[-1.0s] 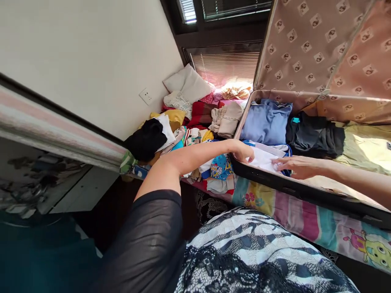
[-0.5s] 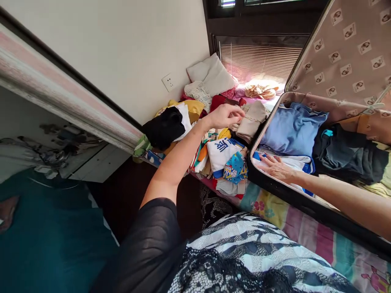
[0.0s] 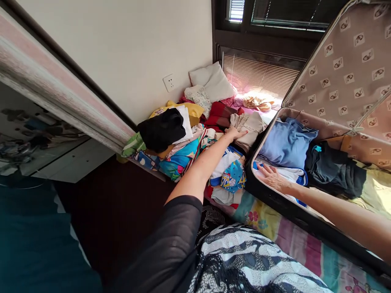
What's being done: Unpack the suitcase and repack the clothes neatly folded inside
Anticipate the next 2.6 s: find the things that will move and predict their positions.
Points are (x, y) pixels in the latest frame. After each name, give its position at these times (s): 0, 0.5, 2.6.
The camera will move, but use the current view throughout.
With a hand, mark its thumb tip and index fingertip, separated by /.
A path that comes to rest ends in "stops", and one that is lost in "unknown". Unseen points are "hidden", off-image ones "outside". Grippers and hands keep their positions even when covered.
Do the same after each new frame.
beige garment with stitched trim: (248, 125) (249, 125) (295, 76)
left hand: (246, 133)/(236, 126) (250, 131)/(240, 123) (280, 74)/(285, 78)
right hand: (260, 185)/(249, 177) (264, 164)/(258, 162) (369, 109)/(310, 116)

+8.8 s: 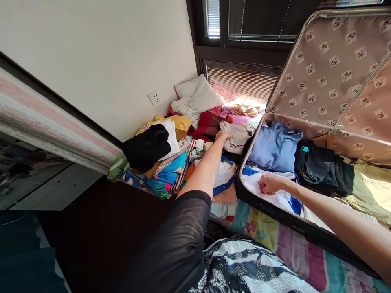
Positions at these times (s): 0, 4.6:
cream folded garment: (235, 136) (381, 191)
left hand: (234, 136)/(223, 132) (371, 188)/(362, 179)
right hand: (263, 189)/(268, 195) outside

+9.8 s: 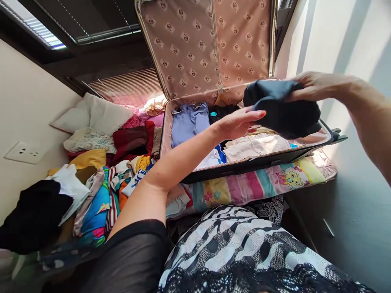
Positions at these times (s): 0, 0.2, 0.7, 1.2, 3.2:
dark navy folded garment: hidden (258, 145) (257, 140) (254, 143) (290, 135)
left hand: (266, 114)/(264, 114) (250, 144)/(244, 146) (243, 154)/(236, 133) (246, 162)/(250, 138) (268, 161)/(275, 149)

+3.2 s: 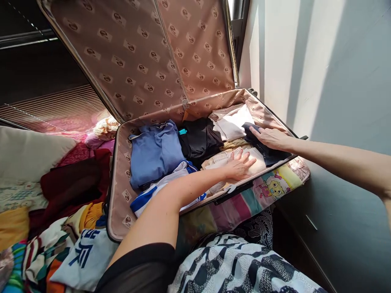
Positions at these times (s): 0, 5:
dark navy folded garment: (266, 145) (279, 152)
right hand: (261, 137)/(251, 128) (280, 150)/(280, 142)

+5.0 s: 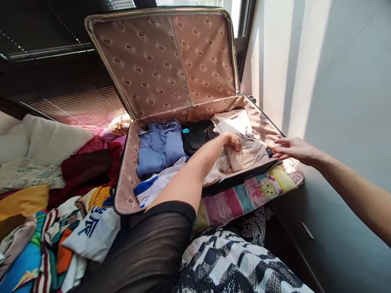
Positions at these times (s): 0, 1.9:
right hand: (270, 149)/(271, 143) (200, 159)/(197, 153)

